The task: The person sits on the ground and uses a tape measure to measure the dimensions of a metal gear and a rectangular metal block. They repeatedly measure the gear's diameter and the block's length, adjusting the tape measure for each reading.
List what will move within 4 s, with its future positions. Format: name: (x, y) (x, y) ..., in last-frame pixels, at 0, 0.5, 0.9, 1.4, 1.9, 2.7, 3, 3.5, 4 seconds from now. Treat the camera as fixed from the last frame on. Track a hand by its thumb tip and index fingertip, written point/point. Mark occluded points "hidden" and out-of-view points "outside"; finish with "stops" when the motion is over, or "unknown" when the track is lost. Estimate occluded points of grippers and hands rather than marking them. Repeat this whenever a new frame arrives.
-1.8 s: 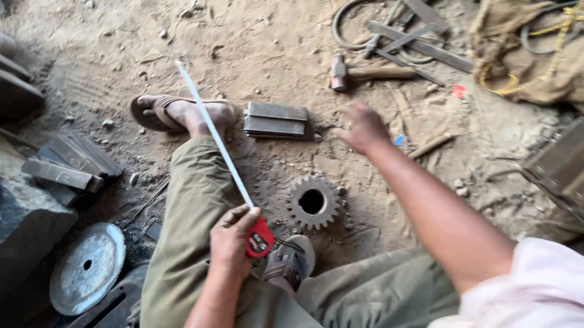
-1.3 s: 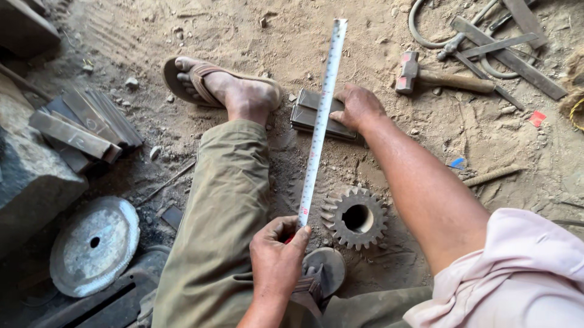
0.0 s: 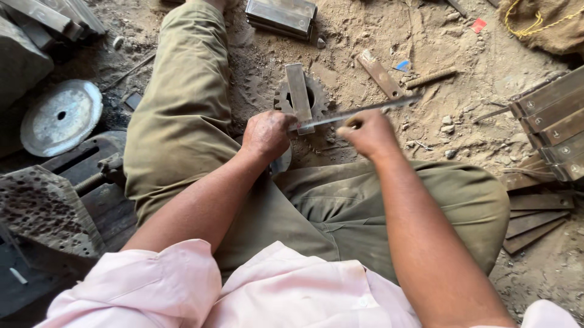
red tape measure: (351, 113) (329, 47) (345, 96) (337, 100) stops
flat rectangular steel bar: (299, 98) (305, 93) (290, 86) stops
left hand: (290, 128)/(296, 121) (269, 102)/(273, 92) (273, 115)/(287, 106) (269, 118)/(287, 110) (274, 120)/(289, 111) stops
right hand: (338, 133)/(345, 127) (300, 137)/(314, 124) (319, 135)/(331, 124) (341, 116)/(338, 115) (338, 117)/(333, 112) (339, 116)/(331, 109) stops

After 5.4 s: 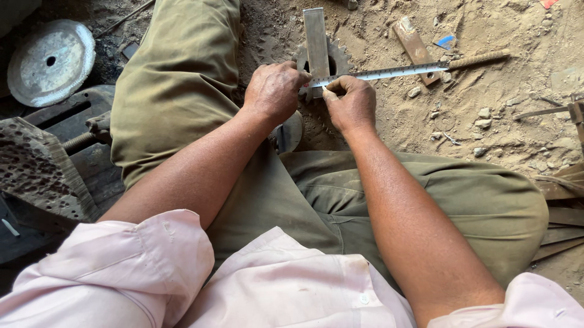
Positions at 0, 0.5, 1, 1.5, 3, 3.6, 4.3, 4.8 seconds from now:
flat rectangular steel bar: (318, 51) (318, 51) (318, 51) (318, 51) (319, 81) stops
small white chalk piece: (325, 88) (324, 88) (323, 89) (324, 92) hidden hidden (400, 79) (387, 78)
left hand: (291, 91)/(309, 79) (291, 92)/(309, 80) (295, 92)/(308, 81) (294, 91)/(307, 82) (299, 66)/(310, 69) (302, 60)/(314, 63) stops
right hand: (325, 93)/(327, 91) (324, 93)/(326, 90) (323, 95)/(326, 97) (326, 96)/(326, 97) (382, 96)/(390, 91) (398, 86)/(393, 83) (403, 84)/(405, 71) (386, 82)/(385, 78)

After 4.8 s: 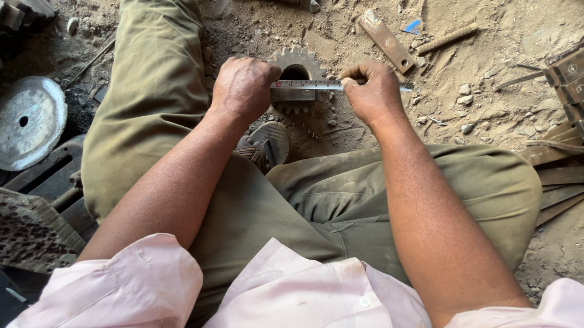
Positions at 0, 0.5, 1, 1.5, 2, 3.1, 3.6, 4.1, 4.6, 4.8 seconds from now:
red tape measure: (333, 86) (303, 85) (300, 85) (300, 85) (304, 86) (214, 6) outside outside outside outside
flat rectangular steel bar: (284, 95) (282, 95) (281, 95) (282, 96) (282, 97) (568, 42) hidden hidden hidden hidden
small white chalk piece: (345, 81) (311, 90) (307, 89) (308, 90) (317, 78) hidden hidden hidden hidden hidden
left hand: (261, 81)/(273, 82) (263, 82)/(272, 83) (263, 82)/(271, 83) (263, 82)/(272, 84) (260, 77)/(269, 79) (230, 71)/(224, 59) (242, 76)/(235, 60) (244, 64)/(235, 50) (223, 46)/(216, 35) (222, 45)/(216, 36)
right hand: (345, 85)/(344, 81) (313, 94)/(314, 90) (311, 93)/(311, 92) (312, 91)/(310, 93) (324, 80)/(321, 83) (557, 37)/(562, 48) outside (415, 18)/outside (278, 7)/outside (279, 13)/outside

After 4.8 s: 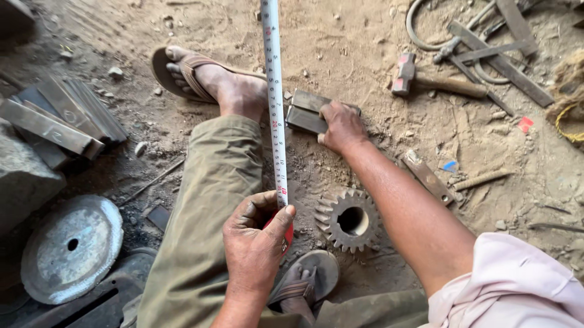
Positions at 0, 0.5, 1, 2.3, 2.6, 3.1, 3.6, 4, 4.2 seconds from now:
red tape measure: (276, 109) (353, 106) outside (388, 236) (383, 232) (370, 231) stops
flat rectangular steel bar: (313, 121) (347, 201) (390, 305) stops
left hand: (290, 207)/(283, 195) (301, 200)/(296, 195) outside (316, 248)/(335, 240) (312, 245)/(337, 236) stops
right hand: (319, 138)/(321, 114) (332, 205)/(353, 196) outside (396, 235)/(390, 228) (385, 236)/(379, 229) (368, 233)/(368, 226) stops

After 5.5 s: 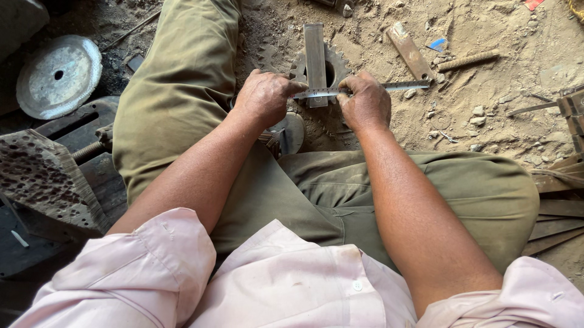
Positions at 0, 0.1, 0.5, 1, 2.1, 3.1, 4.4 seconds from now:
red tape measure: (336, 91) (336, 91) (336, 91) (348, 90) (357, 89) (361, 68) (364, 79)
flat rectangular steel bar: (316, 66) (316, 66) (316, 66) (316, 66) (316, 66) (316, 66) (310, 87)
small white chalk piece: hidden hidden hidden (341, 82) (320, 99) (343, 82) hidden
left hand: (276, 97)/(306, 89) (276, 98)/(306, 89) (276, 98)/(305, 88) (276, 97)/(305, 90) (278, 97)/(305, 90) (274, 83)/(298, 74) (287, 82)/(311, 76)
right hand: (337, 98)/(339, 94) (337, 98)/(340, 94) (336, 98)/(340, 93) (342, 87)/(345, 79) (320, 103)/(324, 101) (346, 85)/(344, 84) (372, 107)/(385, 98)

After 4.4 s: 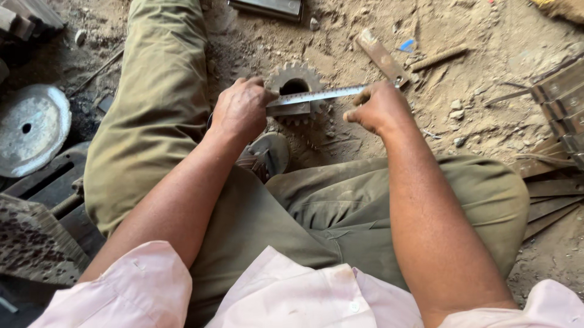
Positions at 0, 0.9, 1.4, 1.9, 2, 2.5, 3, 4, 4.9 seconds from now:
red tape measure: (330, 94) (322, 99) (322, 100) (320, 100) (322, 100) (310, 100) (304, 100) (304, 102) outside
small white chalk piece: hidden (340, 99) (334, 99) (337, 95) (338, 95) (315, 101) (302, 105) (300, 110) hidden
left hand: (257, 107)/(280, 98) (258, 106)/(274, 99) (256, 104)/(274, 98) (255, 104)/(273, 97) (256, 104)/(273, 98) (256, 103)/(273, 98) (255, 106)/(271, 99) (254, 106)/(271, 99) (223, 45)/(221, 20)
right hand: (343, 119)/(354, 109) (338, 100)/(335, 97) (333, 100)/(331, 98) (338, 97)/(333, 93) (338, 96)/(336, 91) (316, 105)/(318, 102) (302, 111)/(306, 111) (302, 114)/(303, 117) (288, 114)/(280, 107)

